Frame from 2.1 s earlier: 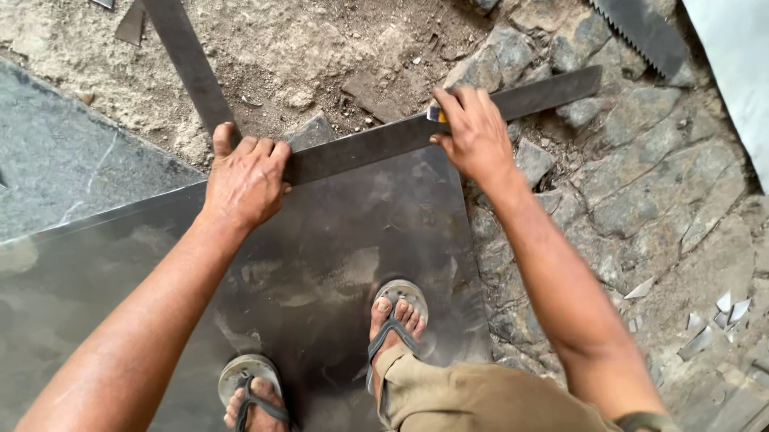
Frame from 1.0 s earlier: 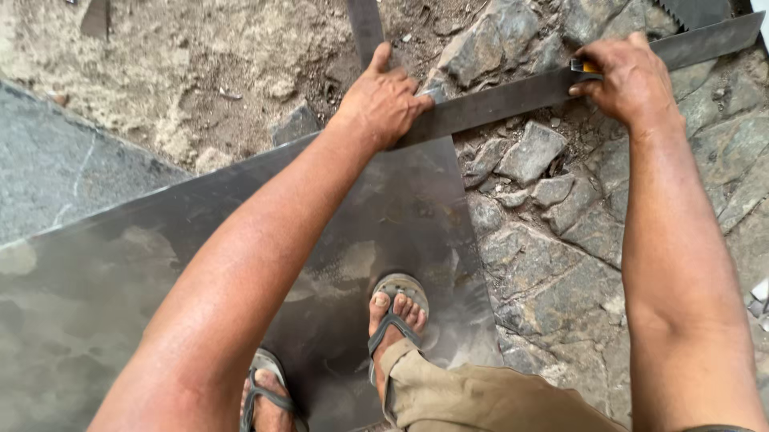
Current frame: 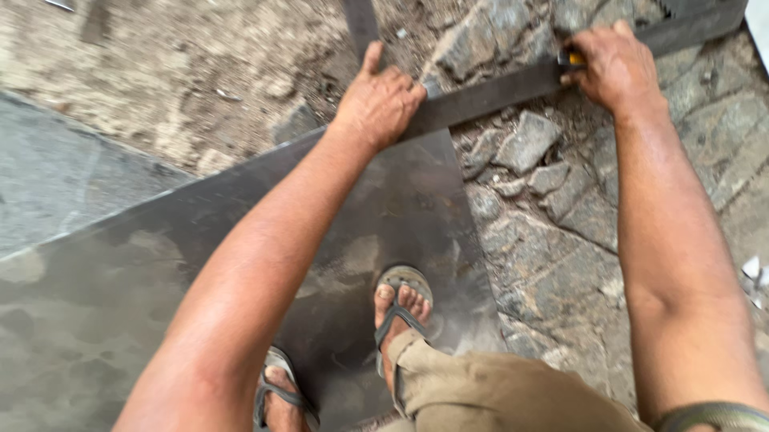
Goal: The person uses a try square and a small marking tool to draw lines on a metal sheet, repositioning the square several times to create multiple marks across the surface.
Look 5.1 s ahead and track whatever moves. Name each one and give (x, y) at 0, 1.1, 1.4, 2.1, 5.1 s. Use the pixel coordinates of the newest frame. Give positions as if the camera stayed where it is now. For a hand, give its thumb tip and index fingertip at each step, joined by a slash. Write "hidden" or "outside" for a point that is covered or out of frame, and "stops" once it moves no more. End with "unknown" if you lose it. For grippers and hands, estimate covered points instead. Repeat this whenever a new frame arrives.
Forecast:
L-shaped steel try square: (493, 95) (341, 108) (340, 133) outside (377, 175)
small yellow marking tool: (573, 58) (424, 207) (441, 225) hidden hidden
left hand: (408, 98)/(407, 98) (274, 64)/(288, 27) (269, 83)/(282, 43) (282, 54)/(278, 15) unknown
right hand: (567, 85)/(572, 54) (385, 224)/(404, 202) (386, 238)/(401, 218) outside (390, 241)/(433, 221)

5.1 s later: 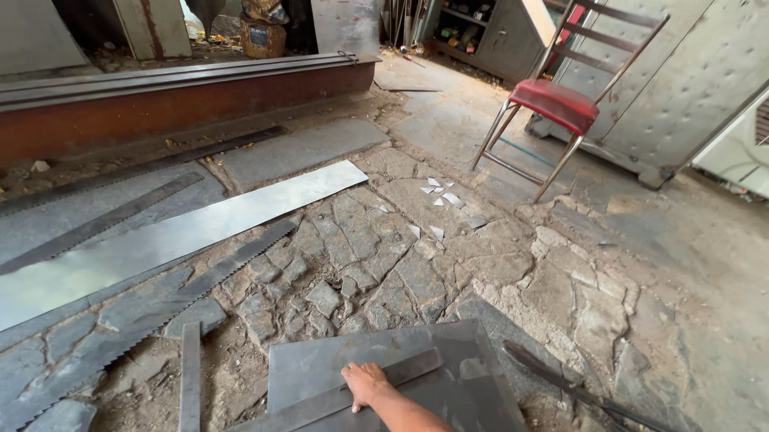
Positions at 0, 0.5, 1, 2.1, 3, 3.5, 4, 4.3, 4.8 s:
L-shaped steel try square: (306, 410) (299, 404) (299, 404) (295, 398) stops
small yellow marking tool: hidden hidden (396, 191) hidden hidden hidden hidden (298, 413) (293, 409)
right hand: (355, 412)/(351, 377) (436, 184)/(441, 150) (398, 207)/(399, 187) (343, 398)/(350, 371) (336, 394)/(341, 366) (336, 394)/(342, 370) (329, 389)/(331, 365) (298, 421)/(299, 410) (293, 416)/(292, 405)

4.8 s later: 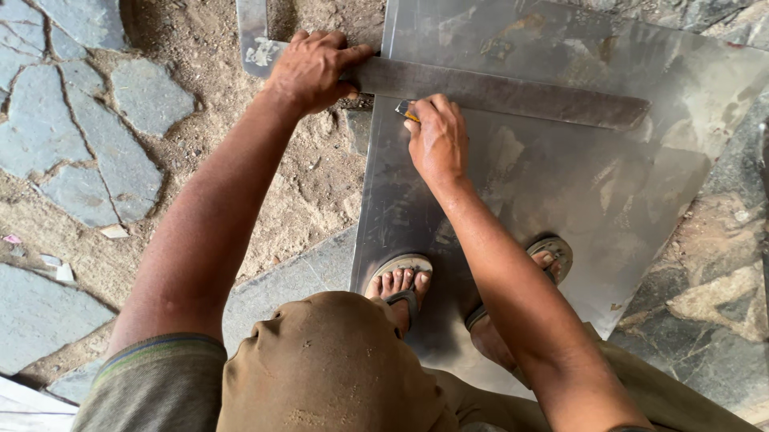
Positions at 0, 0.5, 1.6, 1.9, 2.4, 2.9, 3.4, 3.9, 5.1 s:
L-shaped steel try square: (408, 80) (412, 81) (540, 99) (555, 116) (540, 112) (542, 115) (546, 114) stops
small yellow marking tool: (411, 114) (411, 116) (607, 102) (626, 118) (620, 115) (617, 117) (615, 115) (542, 161) (555, 142)
left hand: (355, 94)/(369, 47) (357, 94)/(370, 45) (445, 80)/(446, 71) (447, 89)/(490, 83) (420, 95)/(468, 80) (420, 93)/(477, 81) (428, 93)/(476, 79) (446, 87)/(481, 81) (434, 92)/(471, 83)
right hand: (409, 123)/(411, 108) (411, 122)/(411, 108) (574, 130)/(613, 85) (600, 147)/(627, 114) (592, 144)/(617, 109) (590, 142)/(616, 110) (589, 141)/(614, 109) (544, 168)/(555, 153) (554, 150)/(561, 138)

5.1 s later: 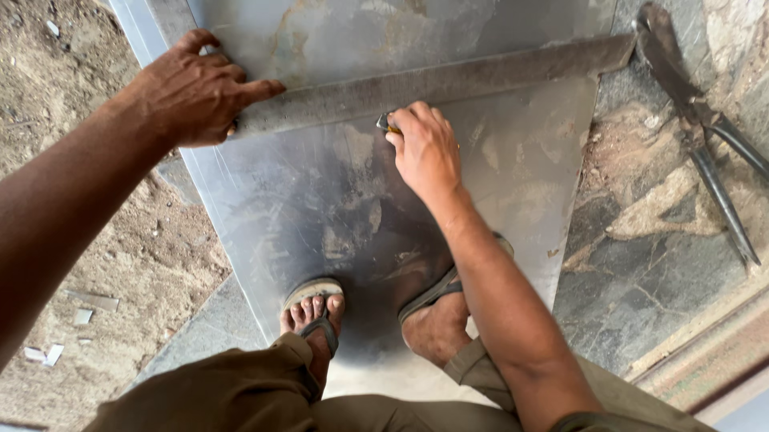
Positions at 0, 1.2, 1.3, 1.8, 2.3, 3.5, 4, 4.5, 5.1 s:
L-shaped steel try square: (379, 94) (378, 93) (378, 92) (379, 93) (378, 98) (303, 178) (252, 226) (250, 234) (245, 237)
small yellow marking tool: (390, 126) (411, 123) (411, 121) (409, 120) (409, 131) (396, 155) (329, 207) (317, 220) (311, 224)
left hand: (233, 116)/(277, 89) (237, 112)/(281, 84) (235, 113)/(281, 84) (235, 113)/(283, 83) (236, 115)/(280, 87) (189, 185)/(191, 175) (187, 257)/(159, 219) (177, 266)/(172, 224) (166, 267)/(161, 227)
right hand: (393, 134)/(395, 120) (409, 133)/(413, 117) (408, 132)/(413, 116) (407, 129)/(413, 120) (409, 136)/(412, 122) (388, 185)/(398, 147) (327, 236)/(333, 206) (313, 246)/(312, 213) (307, 245)/(308, 217)

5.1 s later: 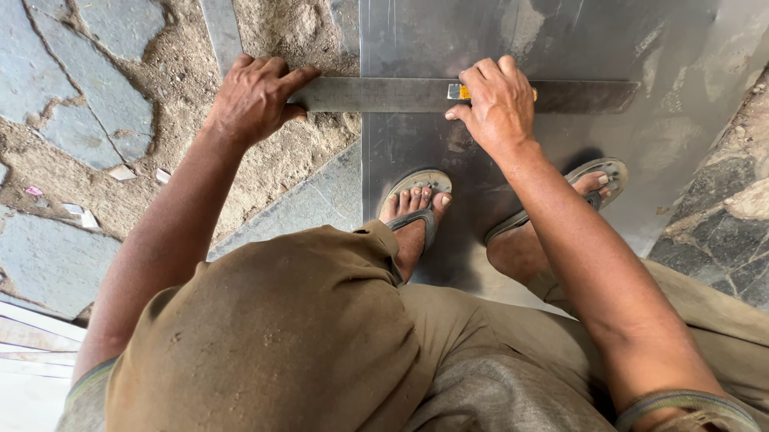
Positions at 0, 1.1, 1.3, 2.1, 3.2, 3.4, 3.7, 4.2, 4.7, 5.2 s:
L-shaped steel try square: (390, 95) (394, 96) (393, 95) (394, 95) (430, 94) (522, 95) (535, 106) (523, 110) (523, 108) (532, 110)
small yellow marking tool: (463, 92) (462, 92) (430, 105) (390, 127) (481, 89) (593, 90) (604, 104) (595, 110) (601, 107) (598, 96)
left hand: (306, 113)/(313, 69) (348, 111)/(366, 74) (344, 113)/(363, 79) (345, 114)/(364, 76) (384, 105)/(407, 69) (430, 80)/(444, 70) (424, 89)/(458, 84) (418, 89)/(456, 87) (425, 84)/(456, 82) (422, 95)/(456, 88)
right hand: (448, 117)/(464, 82) (450, 117)/(465, 81) (434, 118)/(435, 86) (399, 145)/(398, 141) (476, 124)/(493, 84) (571, 118)/(599, 83) (590, 131)/(611, 95) (584, 135)/(603, 101) (585, 130)/(603, 100) (591, 111)/(607, 83)

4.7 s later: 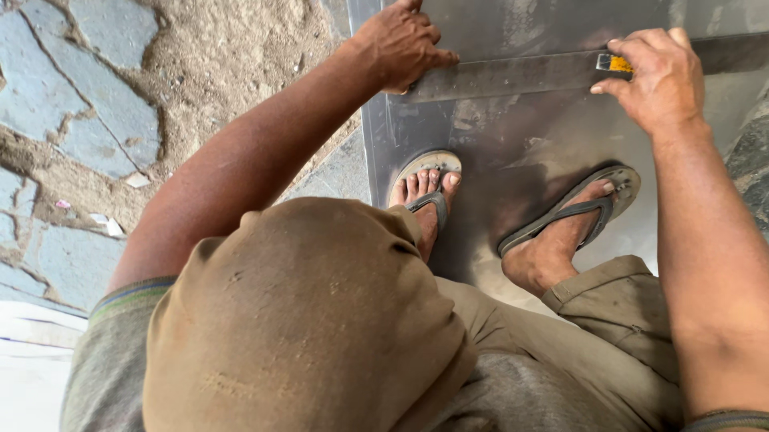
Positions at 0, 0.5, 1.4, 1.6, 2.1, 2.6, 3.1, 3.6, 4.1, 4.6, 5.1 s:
L-shaped steel try square: (529, 74) (538, 75) (537, 75) (539, 73) (534, 81) (541, 74) (540, 71) (539, 72) (543, 73) (545, 75) (552, 78)
small yellow marking tool: (618, 64) (611, 50) (557, 103) (556, 101) (552, 107) (565, 104) (578, 102) (582, 103) (588, 103) (575, 106) (638, 74)
left hand: (420, 60)/(454, 55) (418, 73)/(454, 60) (417, 85)/(461, 60) (417, 84)/(462, 60) (416, 91)/(457, 64) (422, 84)/(461, 61) (416, 85)/(460, 60) (420, 87)/(459, 64) (421, 79)/(460, 60) (421, 79)/(463, 57) (420, 86)/(458, 66)
right hand: (601, 92)/(619, 55) (604, 68)/(621, 34) (555, 113)/(561, 101) (553, 109)/(559, 98) (553, 116)/(557, 101) (542, 137)/(550, 125) (575, 109)/(582, 93) (580, 114)/(584, 101) (574, 121)/(581, 109) (573, 111)/(580, 98) (611, 103)/(643, 65)

